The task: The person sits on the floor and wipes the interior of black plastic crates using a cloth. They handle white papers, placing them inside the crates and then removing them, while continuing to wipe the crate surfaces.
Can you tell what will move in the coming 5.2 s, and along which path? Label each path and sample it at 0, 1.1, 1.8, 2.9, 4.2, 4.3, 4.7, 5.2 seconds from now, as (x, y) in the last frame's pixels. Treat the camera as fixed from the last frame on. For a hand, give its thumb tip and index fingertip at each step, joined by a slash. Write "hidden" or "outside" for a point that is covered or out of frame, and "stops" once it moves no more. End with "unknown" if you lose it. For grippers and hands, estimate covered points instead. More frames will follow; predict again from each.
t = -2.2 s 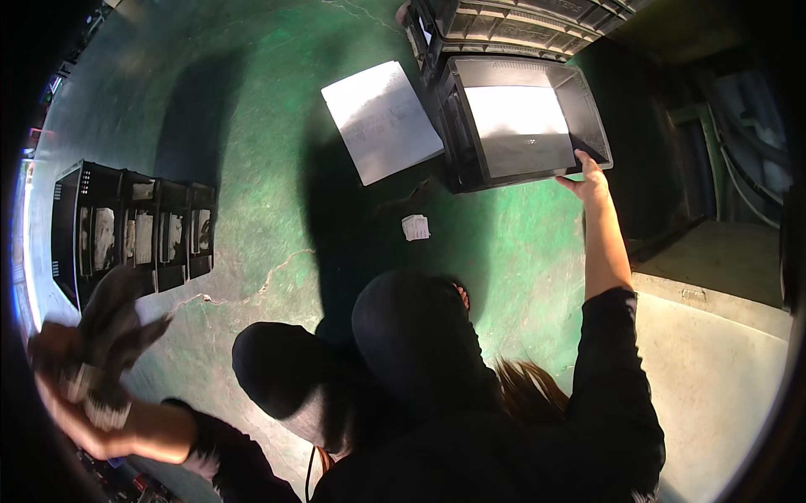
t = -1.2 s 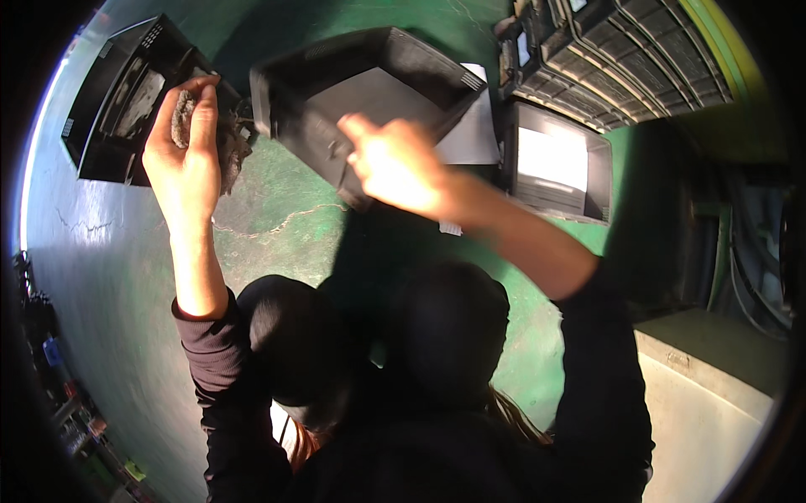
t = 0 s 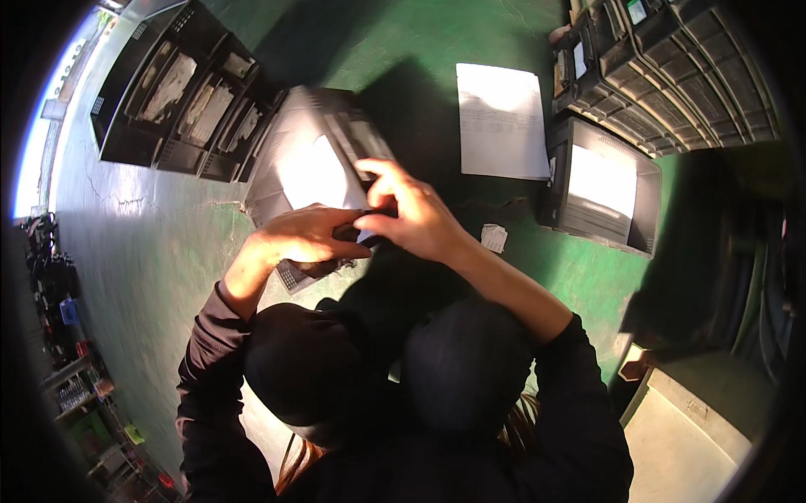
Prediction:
black plastic crate: (317, 170) (362, 199) (362, 199) (321, 228) (314, 212) (319, 204) (346, 194) (358, 188)
gray cloth rag: (321, 262) (311, 224) (316, 222) (281, 255) (290, 244) (302, 233) (380, 191) (418, 205)
white paper sheet: (315, 174) (385, 215) (492, 123) stops
small taped paper label: hidden hidden hidden (355, 217) (401, 208) (417, 206) (511, 251) (529, 228)
left hand: (368, 255)/(369, 226) (345, 209)/(341, 174) (349, 209)/(339, 184) (279, 279)/(288, 277) (309, 223)/(318, 205) (324, 200)/(335, 195) (413, 161)/(396, 172) (466, 206)/(474, 172)
right hand: (374, 219)/(373, 165) (409, 188)/(399, 168) (484, 142)/(501, 133) (358, 173)/(359, 159) (465, 181)/(450, 173) (493, 199)/(478, 188) (555, 282)/(554, 273) (557, 241)/(552, 243)

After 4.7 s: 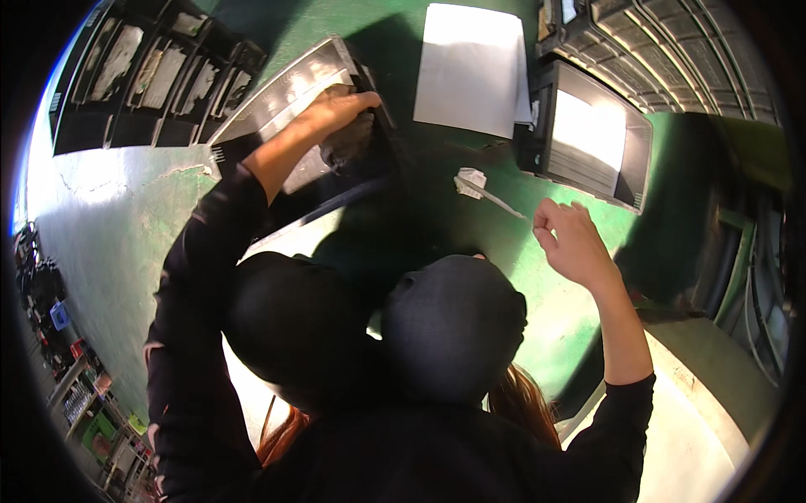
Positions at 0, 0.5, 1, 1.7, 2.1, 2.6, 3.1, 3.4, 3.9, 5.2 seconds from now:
black plastic crate: (306, 141) (318, 133) (318, 133) (318, 133) (318, 133) (318, 133) (327, 148) (256, 95) (307, 75) (381, 140)
gray cloth rag: (346, 136) (385, 149) (442, 170) (404, 140) (430, 123) (335, 94) (322, 118) (365, 97) (476, 164) (367, 33)
small taped paper label: (491, 197) (519, 172) (503, 152) (470, 132) (484, 115) (472, 167) (465, 177) (461, 183) stops
left hand: (381, 102)/(364, 115) (439, 148)/(448, 111) (480, 144)/(483, 142) (450, 104)/(445, 105) (465, 110)/(458, 120) (357, 44)/(350, 53) (250, 183)/(229, 171) (233, 122)/(192, 108) (324, 156)/(316, 144) (277, 135)/(266, 132)
right hand: (540, 233)/(538, 223) (542, 188)/(536, 191) (500, 148)/(512, 150) (486, 171)/(494, 147) (482, 131)/(495, 134) (483, 167)/(493, 145) (353, 129)/(337, 114) (389, 100)/(385, 87) (491, 166)/(489, 159) outside

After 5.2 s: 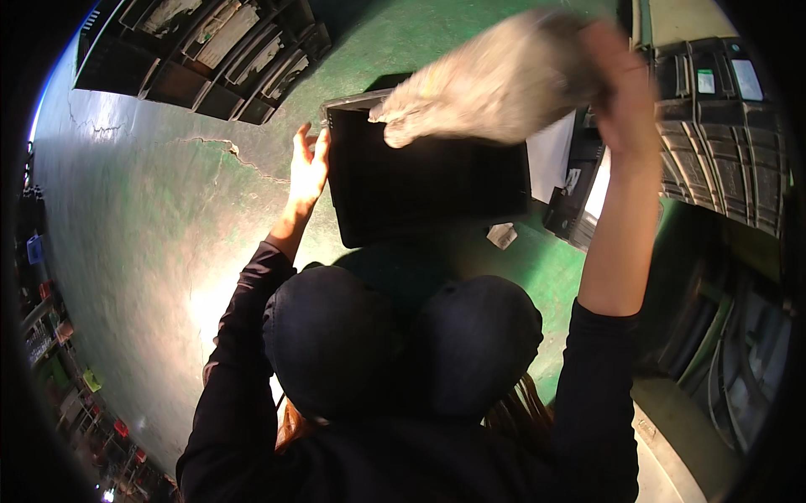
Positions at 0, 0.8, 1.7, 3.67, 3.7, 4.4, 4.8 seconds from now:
black plastic crate: (426, 170) (425, 164) (434, 160) (437, 163) (438, 165) (441, 174) (440, 186)
gray cloth rag: (491, 86) (451, 128) (425, 150) (390, 161) (394, 176) (364, 197) (392, 105)
left hand: (325, 137)/(310, 128) (330, 130)/(317, 119) (344, 125)/(327, 110) (348, 119)/(333, 100) (347, 119)/(334, 100) (339, 132)/(348, 129) (366, 132)/(352, 133)
right hand: (591, 61)/(574, 44) (460, 137)/(459, 125) (412, 166)/(409, 158) (377, 178)/(370, 165) (378, 186)/(370, 173) (342, 216)/(336, 207) (398, 105)/(395, 92)

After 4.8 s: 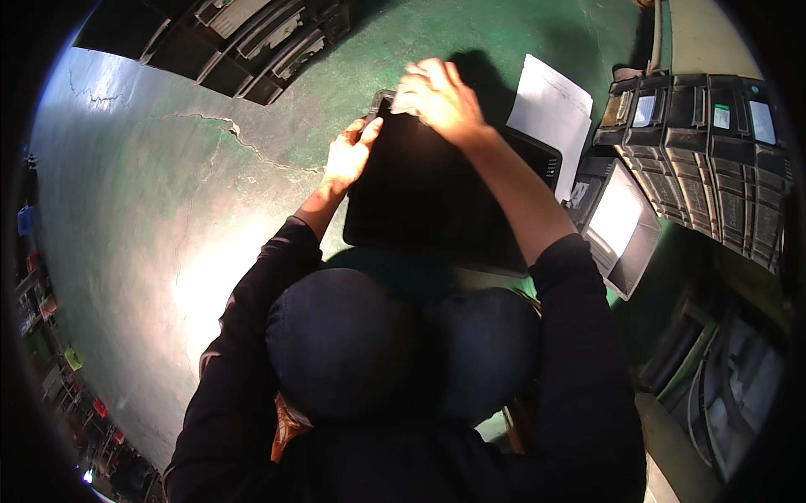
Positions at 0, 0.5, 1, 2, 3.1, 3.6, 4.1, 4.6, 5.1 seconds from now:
black plastic crate: (447, 186) (446, 190) (449, 184) (453, 185) (453, 205) stops
gray cloth rag: (409, 98) (552, 194) (482, 233) (459, 179) (437, 271) (434, 280) (426, 296) (383, 329) (384, 325)
white paper sheet: (552, 113) (552, 113) (552, 113) (552, 113) (528, 135) (522, 128) (583, 100) (421, 183) (425, 178)
left hand: (378, 124)/(361, 123) (370, 122)/(355, 116) (360, 127)/(348, 119) (371, 137)/(357, 118) (458, 228)/(462, 216) (456, 251)/(455, 233) (446, 265)/(444, 244) (386, 294)/(391, 263) (393, 288)/(399, 263)
right hand: (416, 99)/(414, 85) (537, 214)/(541, 200) (443, 252)/(446, 242) (458, 174)/(460, 169) (526, 182)/(553, 183) (526, 174)/(538, 186) (529, 188)/(536, 183) (426, 250)/(423, 236) (440, 213)/(440, 174)

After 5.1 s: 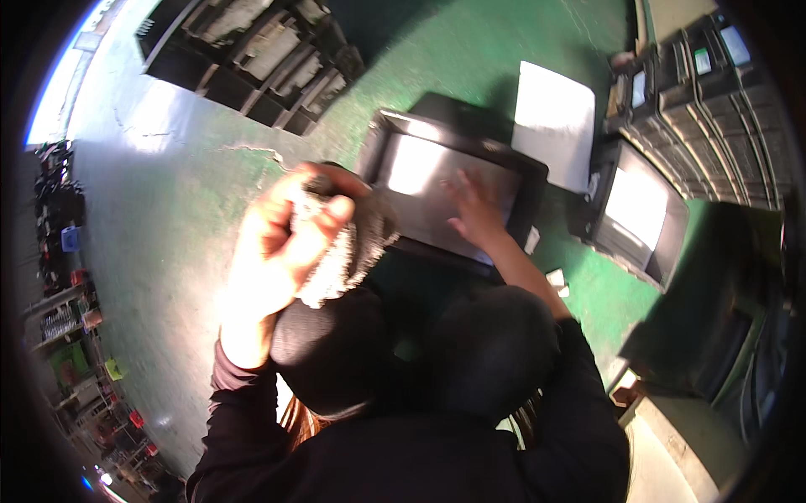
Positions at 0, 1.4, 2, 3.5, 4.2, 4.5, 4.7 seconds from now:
black plastic crate: (451, 189) (123, 10) (138, 6) hidden hidden hidden hidden
black plastic crate: (635, 211) (635, 211) (635, 211) (645, 208) (424, 147) stops
gray cloth rag: (346, 241) (527, 125) hidden (513, 136) (264, 193) (249, 264) (245, 289)
white paper sheet: (443, 189) outside hidden hidden hidden hidden hidden
bunch of printed white papers: (636, 205) (636, 205) (636, 205) (636, 205) (636, 205) (428, 159) (429, 154)
left hand: (346, 205)/(359, 197) (522, 133)/(514, 120) (563, 172)/(537, 154) (534, 81)/(530, 90) (261, 160)/(267, 161) (234, 242)/(242, 239) (234, 268)/(240, 266)

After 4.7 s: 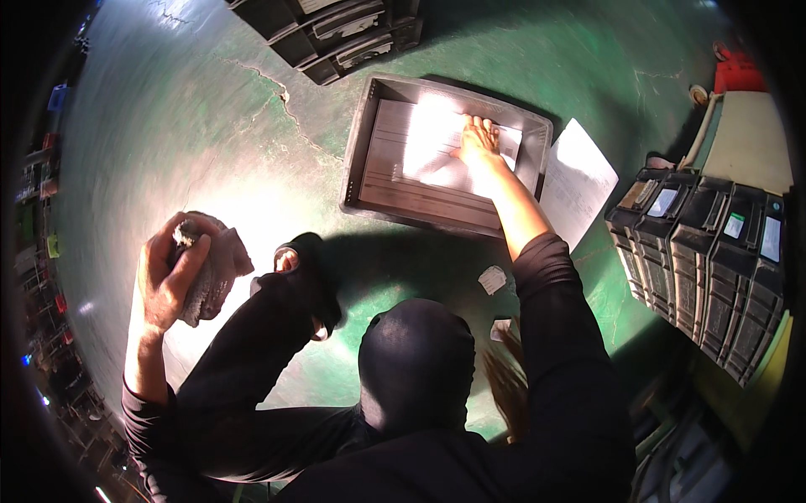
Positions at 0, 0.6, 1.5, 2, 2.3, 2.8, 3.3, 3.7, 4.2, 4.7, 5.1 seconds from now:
black plastic crate: (446, 156) (446, 156) (446, 156) (446, 156) (450, 168) (457, 151) (467, 155) (497, 137) (485, 180) (451, 173) (465, 175)
gray cloth rag: (212, 268) (257, 265) (262, 232) (305, 208) (341, 189) (284, 190) (254, 132) (247, 124) (464, 216) (410, 204) (412, 213)
bunch of printed white papers: (441, 157) (437, 158) (573, 144) (579, 193) (589, 201) stops
left hand: (205, 243)/(211, 237) (261, 239)/(267, 226) (262, 190)/(270, 183) (307, 153)/(319, 151) (328, 89)/(346, 106) (165, 95)/(219, 69) (208, 58)/(234, 46) (254, 135)/(288, 89) (457, 217)/(485, 148) (399, 228)/(398, 137) (402, 230)/(398, 142)
right hand: (453, 154)/(466, 119) (465, 138)/(467, 130) (619, 163)/(623, 157) (581, 214)/(611, 215) (446, 259)/(462, 239) (550, 204)/(521, 191) (523, 216)/(505, 201) (564, 135)/(547, 133) (336, 128)/(362, 109) (576, 145)/(573, 136) (527, 190)/(538, 181)

